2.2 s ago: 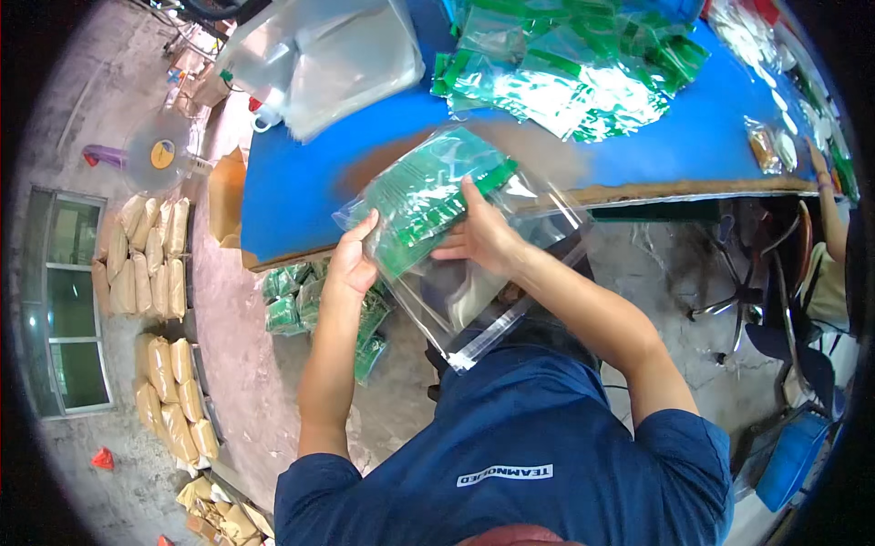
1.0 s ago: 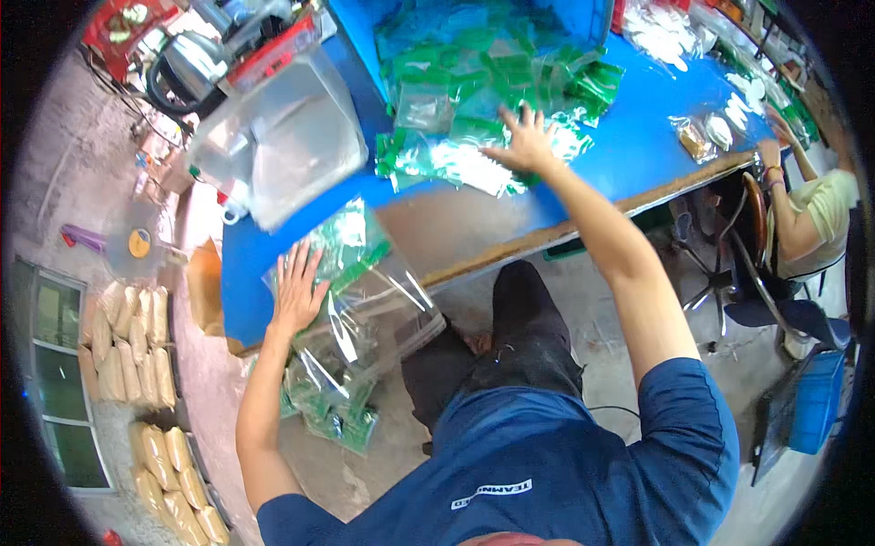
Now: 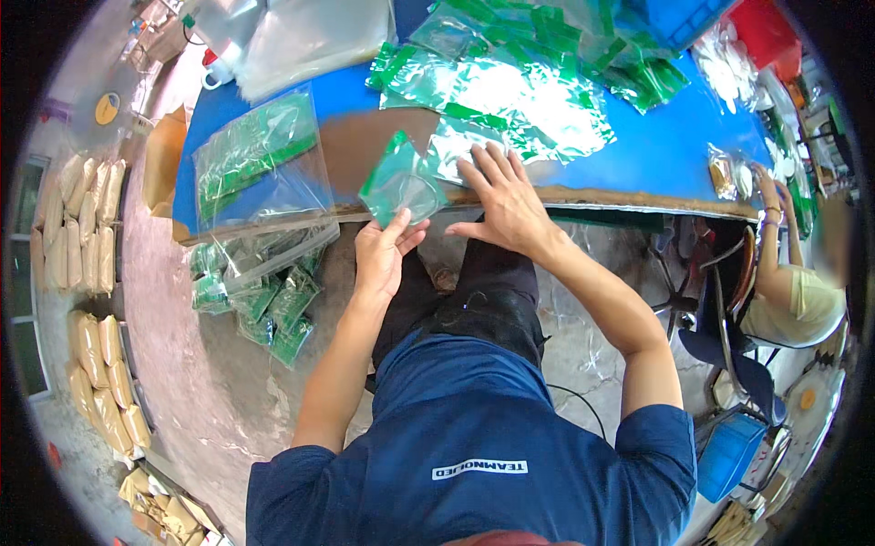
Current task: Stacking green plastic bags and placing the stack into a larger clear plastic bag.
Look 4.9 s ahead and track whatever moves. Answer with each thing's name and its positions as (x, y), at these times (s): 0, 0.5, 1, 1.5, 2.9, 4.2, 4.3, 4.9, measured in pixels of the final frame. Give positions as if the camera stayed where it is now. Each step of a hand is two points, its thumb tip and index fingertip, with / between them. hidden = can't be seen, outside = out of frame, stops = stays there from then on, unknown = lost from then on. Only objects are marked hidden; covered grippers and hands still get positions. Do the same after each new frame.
stack of green plastic bags: (402, 184) (414, 190) (404, 194) (402, 203) (385, 214) (367, 218) (366, 220) (378, 219)
left hand: (403, 211)/(407, 205) (388, 206)/(425, 204) (411, 226)/(412, 213) (416, 228)/(412, 210) (404, 238)/(400, 215) (378, 245)/(372, 221) (377, 246)/(371, 221) (386, 248)/(385, 224)
right hand: (456, 217)/(460, 160) (458, 230)/(432, 204) (457, 207)/(449, 178) (449, 173)/(440, 158) (416, 147)/(422, 142) (423, 146)/(434, 110) (425, 163)/(433, 124) (400, 137)/(403, 129)

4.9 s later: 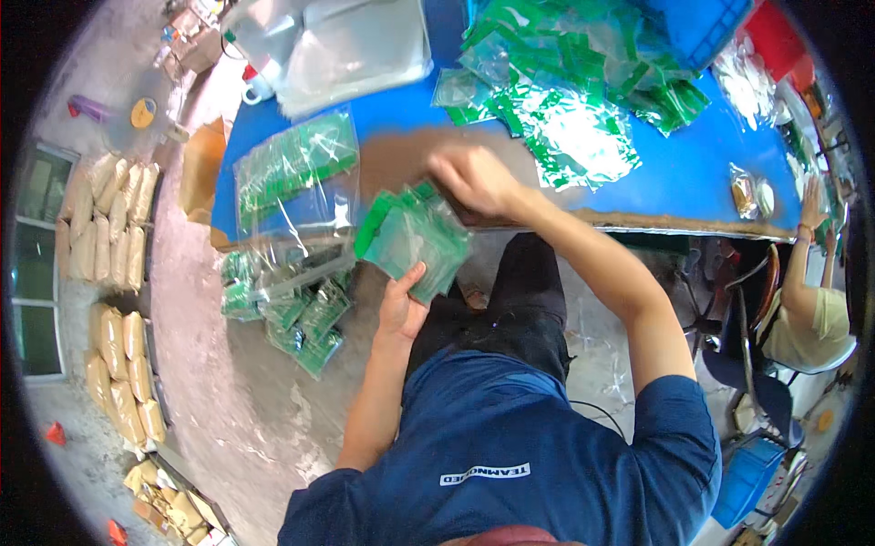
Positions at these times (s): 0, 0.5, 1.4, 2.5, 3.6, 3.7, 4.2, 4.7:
stack of green plastic bags: (413, 239) (398, 251) (415, 242) (429, 244) (464, 242) (458, 246) (431, 236) (420, 253)
left hand: (420, 266)/(419, 244) (409, 282)/(406, 252) (426, 290)/(413, 249) (429, 284)/(435, 252) (461, 282)/(467, 252) (457, 286)/(464, 252) (436, 275)/(441, 244) (409, 301)/(420, 265)
right hand: (434, 162)/(437, 154) (471, 200)/(459, 185) (442, 166)/(449, 154) (551, 162)/(561, 140) (558, 172)/(573, 144) (543, 191)/(553, 161) (504, 211)/(499, 182) (487, 224)/(486, 187)

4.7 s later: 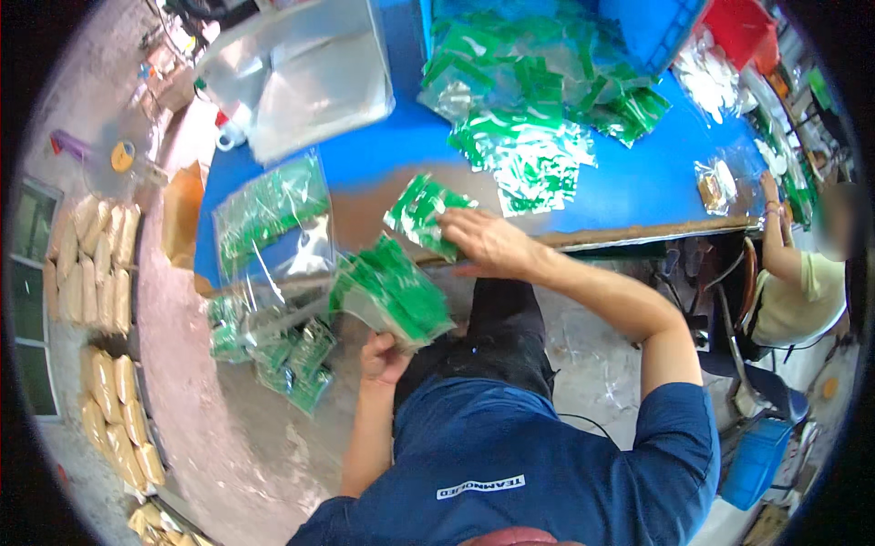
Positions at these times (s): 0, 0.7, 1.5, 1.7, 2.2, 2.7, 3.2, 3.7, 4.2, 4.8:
stack of green plastic bags: (391, 291) (377, 300) (381, 285) (387, 279) (386, 278) (366, 312) (397, 275) (357, 204) (383, 198) (410, 213)
left hand: (385, 338)/(392, 302) (365, 340)/(373, 317) (379, 332)/(381, 300) (381, 324)/(385, 293) (376, 317)/(391, 294) (364, 342)/(376, 318) (377, 325)/(391, 293) (387, 260)/(370, 212) (403, 239)/(344, 168) (421, 254)/(391, 196)
right hand: (451, 256)/(446, 219) (444, 165)/(455, 125) (433, 252)/(423, 224) (441, 217)/(446, 184) (421, 265)/(413, 259) (416, 266)/(403, 240) (494, 152)/(506, 129) (398, 260)/(404, 164) (402, 244)/(413, 170) (418, 252)/(422, 184)

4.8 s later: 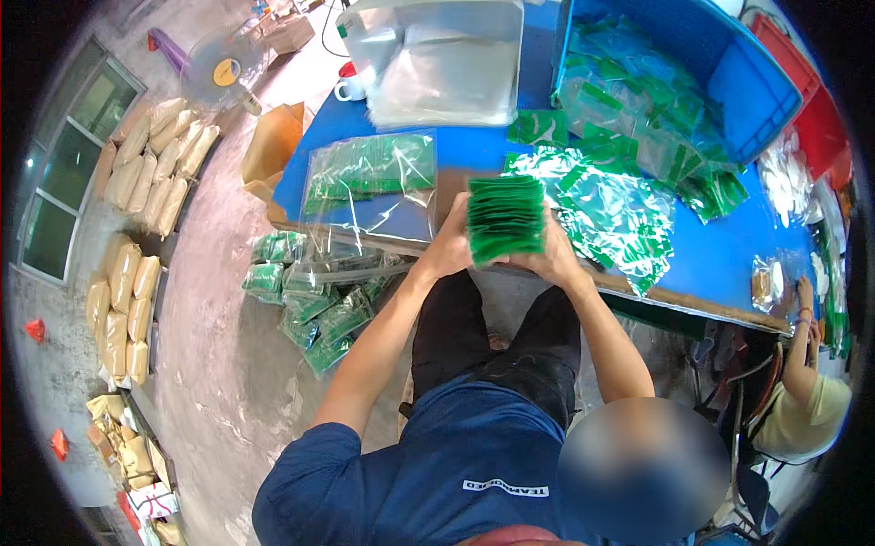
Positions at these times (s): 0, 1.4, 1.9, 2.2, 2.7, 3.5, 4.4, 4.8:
large clear plastic bag: (369, 195) (369, 195) (367, 195) (377, 195) (409, 203) (439, 199) (445, 213) (452, 215)
stack of green plastic bags: (505, 218) (489, 219) (502, 211) (475, 215) (491, 230) (447, 177) (442, 185) (447, 184)
left hand: (502, 258)/(494, 197) (359, 269)/(349, 223) (351, 229)/(351, 219) (411, 222)/(409, 210) (424, 190)/(421, 191) (522, 182)/(508, 169) (375, 185)/(383, 169) (381, 186)/(386, 168)
right hand: (500, 256)/(523, 196) (493, 259)/(538, 198) (513, 233)/(533, 185) (515, 207)/(488, 206) (501, 223)/(496, 213) (469, 178)/(459, 179) (449, 181)/(456, 178) (453, 174)/(474, 181)

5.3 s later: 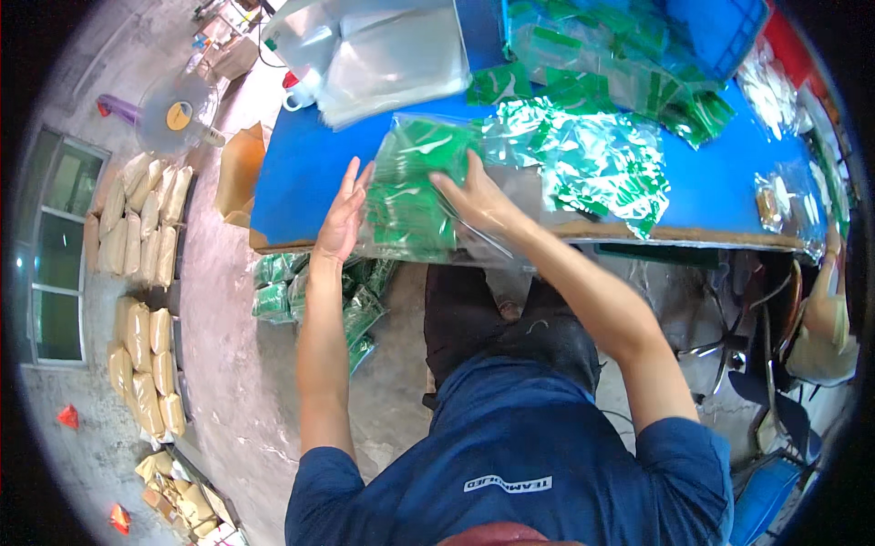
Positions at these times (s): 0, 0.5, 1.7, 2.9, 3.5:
large clear plastic bag: (440, 191) (436, 197) (447, 203) (353, 181) (351, 197)
stack of green plastic bags: (432, 161) (434, 156) (451, 146) (378, 148) (373, 151)
left hand: (359, 191)/(354, 162) (377, 205)/(377, 151) (428, 195)/(428, 147) (401, 215)/(401, 188) (516, 272)/(518, 264)
right hand: (429, 172)/(466, 151) (420, 222)/(443, 177) (478, 233)/(472, 206) (558, 205)/(585, 164) (564, 210)/(552, 190)

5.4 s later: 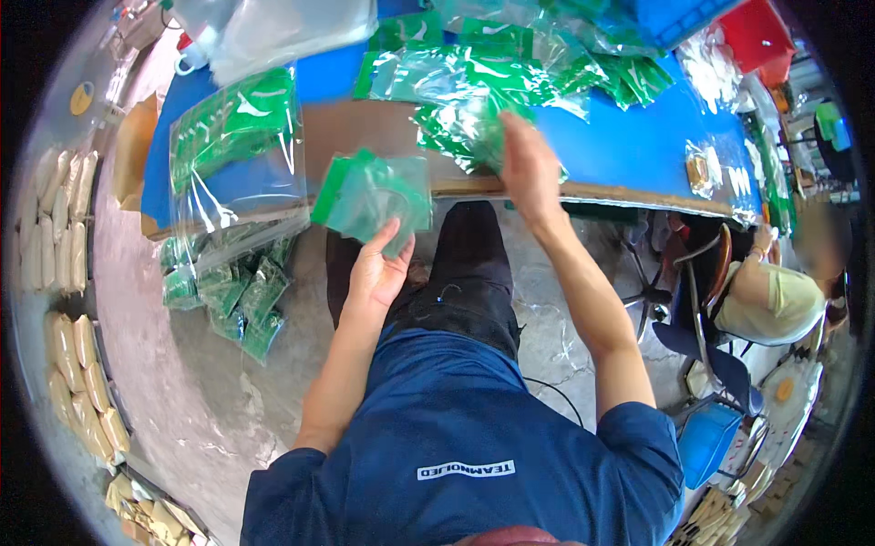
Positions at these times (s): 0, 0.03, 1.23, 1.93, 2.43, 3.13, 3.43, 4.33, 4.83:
stack of green plastic bags: (372, 198) (374, 200) (375, 207) (374, 206) (343, 219) (351, 202) (353, 192) (359, 210) (379, 208)
left hand: (381, 221)/(382, 209) (385, 225)/(385, 212) (385, 229)/(385, 206) (382, 230)/(377, 204) (348, 239)/(352, 218) (367, 225)/(363, 203) (369, 224)/(367, 201) (364, 237)/(361, 211) (388, 237)/(386, 208)
right hand: (501, 143)/(504, 126) (515, 136)/(518, 119) (464, 154)/(471, 128) (508, 180)/(507, 159) (411, 208)/(424, 148) (410, 147)/(416, 125) (393, 103)/(402, 88) (407, 135)/(427, 100) (427, 153)/(419, 131)

